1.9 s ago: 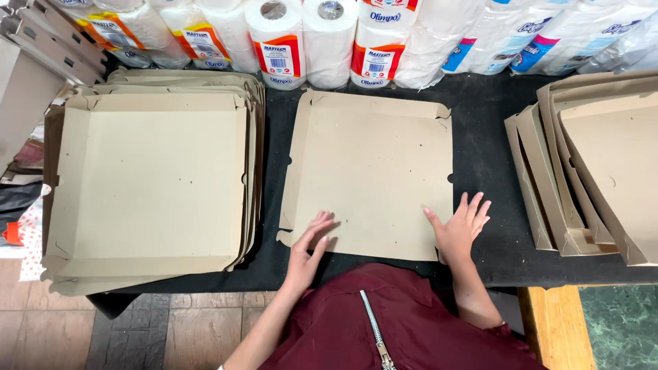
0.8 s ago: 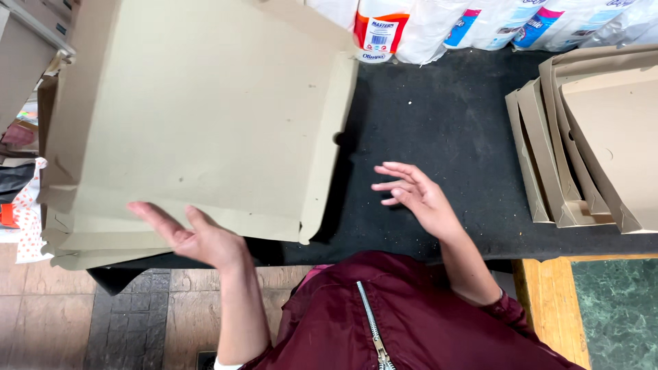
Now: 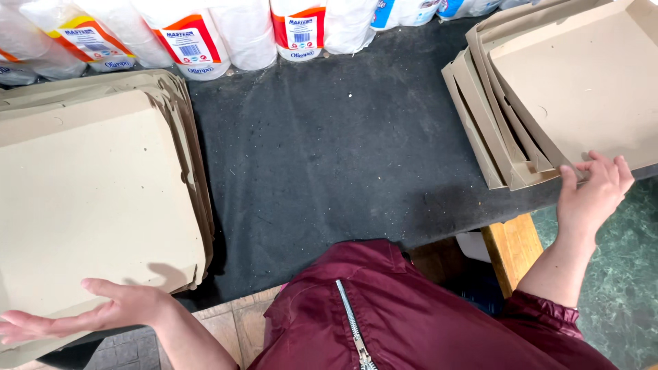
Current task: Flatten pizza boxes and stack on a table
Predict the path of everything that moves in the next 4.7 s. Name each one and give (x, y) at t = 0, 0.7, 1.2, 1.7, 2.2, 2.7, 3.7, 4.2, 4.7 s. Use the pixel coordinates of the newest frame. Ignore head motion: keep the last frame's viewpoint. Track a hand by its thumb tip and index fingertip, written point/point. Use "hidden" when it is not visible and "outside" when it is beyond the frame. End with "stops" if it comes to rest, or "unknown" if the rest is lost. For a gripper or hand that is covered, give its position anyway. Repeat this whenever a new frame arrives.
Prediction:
brown cardboard pizza box: (586, 87) (436, 93) (320, 131) (320, 130) (325, 132) (334, 147) (336, 142) (348, 141) (321, 134)
left hand: (79, 281)/(8, 315) (340, 202)/(350, 207) (336, 210)/(355, 196) (343, 212)/(356, 192) (278, 185)/(298, 163) (338, 226)/(337, 212) (350, 196)/(342, 193) (315, 209)/(315, 194) (350, 205)/(341, 196)
right hand: (567, 165)/(578, 167) (519, 191)/(527, 180) (388, 186)/(392, 183) (390, 187)/(395, 185) (419, 180)/(421, 179) (419, 191)/(428, 168) (424, 199)/(429, 197) (428, 174)/(443, 152) (397, 197)/(402, 193)

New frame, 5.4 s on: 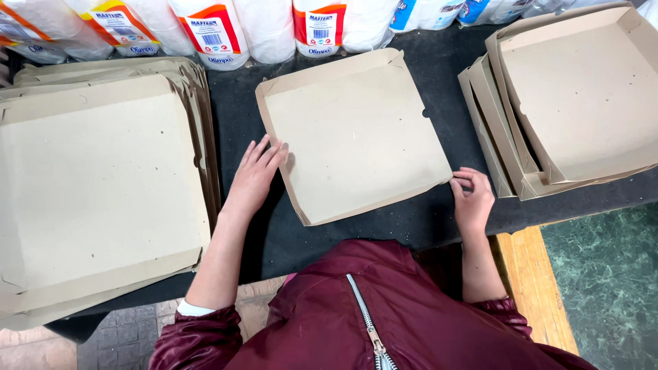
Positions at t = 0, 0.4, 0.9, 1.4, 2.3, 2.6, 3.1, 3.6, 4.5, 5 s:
brown cardboard pizza box: (353, 137) (349, 141) (322, 145) (321, 142) (329, 149) (326, 149) (324, 148) (342, 144) (103, 195) (97, 196)
left hand: (280, 175)/(290, 157) (348, 223)/(343, 204) (370, 216)/(361, 202) (370, 216)/(362, 203) (311, 205)/(293, 173) (301, 193)/(279, 162) (282, 203)/(271, 178) (292, 252)/(300, 246) (96, 282)/(107, 294) (118, 269)/(91, 264)
right hand: (451, 184)/(454, 176) (419, 196)/(422, 186) (406, 207)/(410, 204) (405, 206)/(405, 206) (359, 186)/(369, 152) (352, 153)/(356, 116) (352, 102)/(372, 74) (422, 123)/(423, 114) (385, 147)/(372, 129) (541, 150)/(550, 138)

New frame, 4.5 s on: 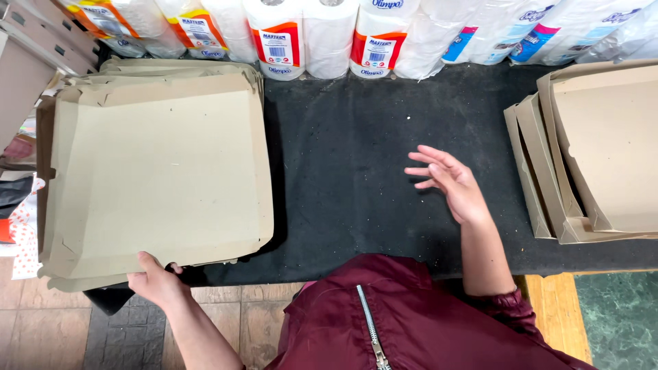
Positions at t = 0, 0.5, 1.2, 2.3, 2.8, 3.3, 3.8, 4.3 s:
brown cardboard pizza box: (619, 149) (643, 145) outside (415, 163) (399, 160) (363, 144) (367, 145) (379, 152)
left hand: (139, 255)/(147, 268) (166, 245)/(145, 237) (272, 210)/(266, 181) (340, 204)/(353, 193) (392, 223)/(382, 221) (388, 205)/(383, 206) (385, 203)/(382, 203) (321, 192)/(325, 188)
right hand: (429, 167)/(418, 149) (588, 193)/(599, 182) (657, 198)/outside (481, 224)/(481, 219) (466, 208)/(477, 185) (445, 204)/(446, 195) (458, 194)/(457, 195) (470, 201)/(477, 190)

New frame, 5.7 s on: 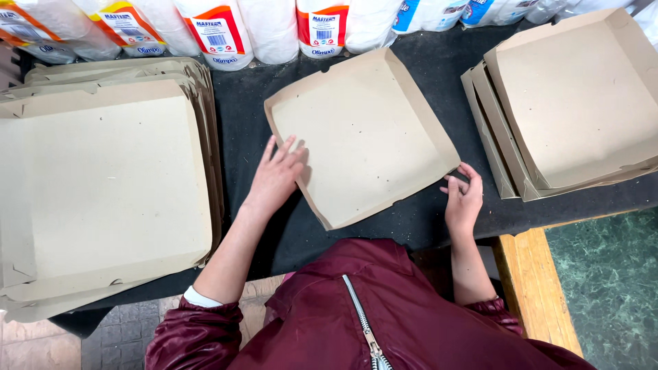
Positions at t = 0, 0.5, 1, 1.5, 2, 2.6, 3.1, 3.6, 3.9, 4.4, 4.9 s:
brown cardboard pizza box: (361, 137) (350, 123) (350, 122) (365, 131) (347, 138) (326, 137) (328, 144) (327, 144) (330, 146) (332, 149) (366, 122)
left hand: (295, 179)/(299, 169) (366, 202)/(356, 185) (368, 199)/(358, 183) (313, 158)/(317, 153) (355, 217)/(349, 209) (370, 205)/(363, 204) (359, 222)/(360, 195) (299, 183)/(275, 156) (298, 174)/(274, 148) (315, 220)/(312, 204) (321, 231)/(321, 241)
right hand: (452, 179)/(459, 167) (405, 197)/(417, 191) (405, 199)/(411, 197) (449, 192)/(452, 190) (414, 205)/(421, 182) (408, 200)/(408, 200) (365, 186)/(367, 164) (373, 173)/(395, 141) (354, 126)/(374, 95) (383, 99)/(409, 80) (442, 115)/(450, 110)

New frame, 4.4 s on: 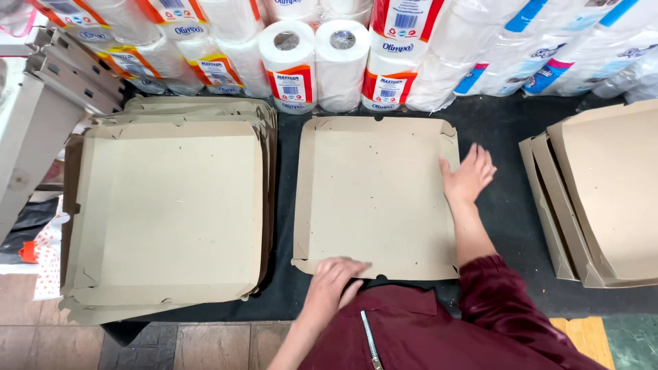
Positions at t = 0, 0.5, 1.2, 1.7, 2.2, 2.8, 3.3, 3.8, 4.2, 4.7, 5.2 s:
brown cardboard pizza box: (377, 197) (417, 179) (165, 216) (169, 223) stops
brown cardboard pizza box: (622, 190) (622, 190) (622, 190) outside outside (404, 195) (399, 183) (401, 183) (410, 190) (385, 210) (381, 208)
left hand: (358, 273)/(357, 256) (364, 287)/(361, 296) (160, 281)/(138, 285) (119, 299)/(58, 358) (203, 276)/(151, 302) (386, 268)/(395, 246) (363, 242)/(365, 237) (365, 242)/(365, 237) (340, 229)/(349, 223) (410, 288)/(402, 279) (415, 273)/(407, 271)
right hand: (436, 157)/(464, 142) (500, 185)/(509, 181) (581, 231)/(583, 221) (599, 248)/(603, 251) (599, 240)/(612, 247) (446, 261)/(443, 253) (464, 252)/(469, 250) (473, 252)/(478, 250) (502, 249)/(508, 236) (441, 286)/(459, 246) (438, 284)/(442, 279)

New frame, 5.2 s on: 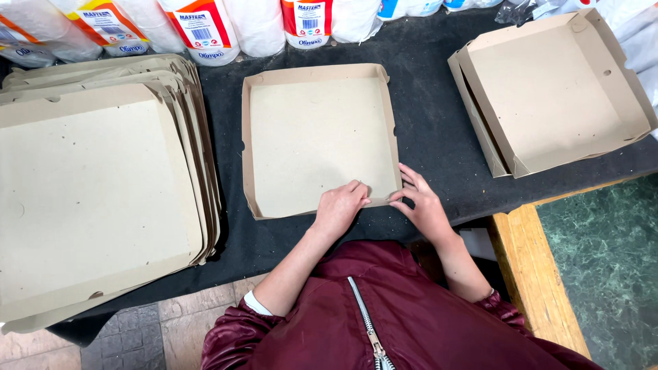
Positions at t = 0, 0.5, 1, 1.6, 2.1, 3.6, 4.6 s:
brown cardboard pizza box: (321, 141) (337, 140) (332, 136) (331, 133) (339, 134) (331, 136) (331, 135)
left hand: (369, 201)/(360, 201) (299, 181)/(308, 175) (328, 210)/(324, 201) (365, 195)/(355, 197) (328, 175)/(325, 175) (372, 211)/(373, 199) (311, 172)/(288, 144)
right hand: (390, 205)/(393, 200) (438, 178)/(438, 182) (425, 183)/(432, 173) (399, 194)/(404, 192) (428, 188)/(434, 185) (405, 174)/(403, 164) (348, 117)/(363, 82)

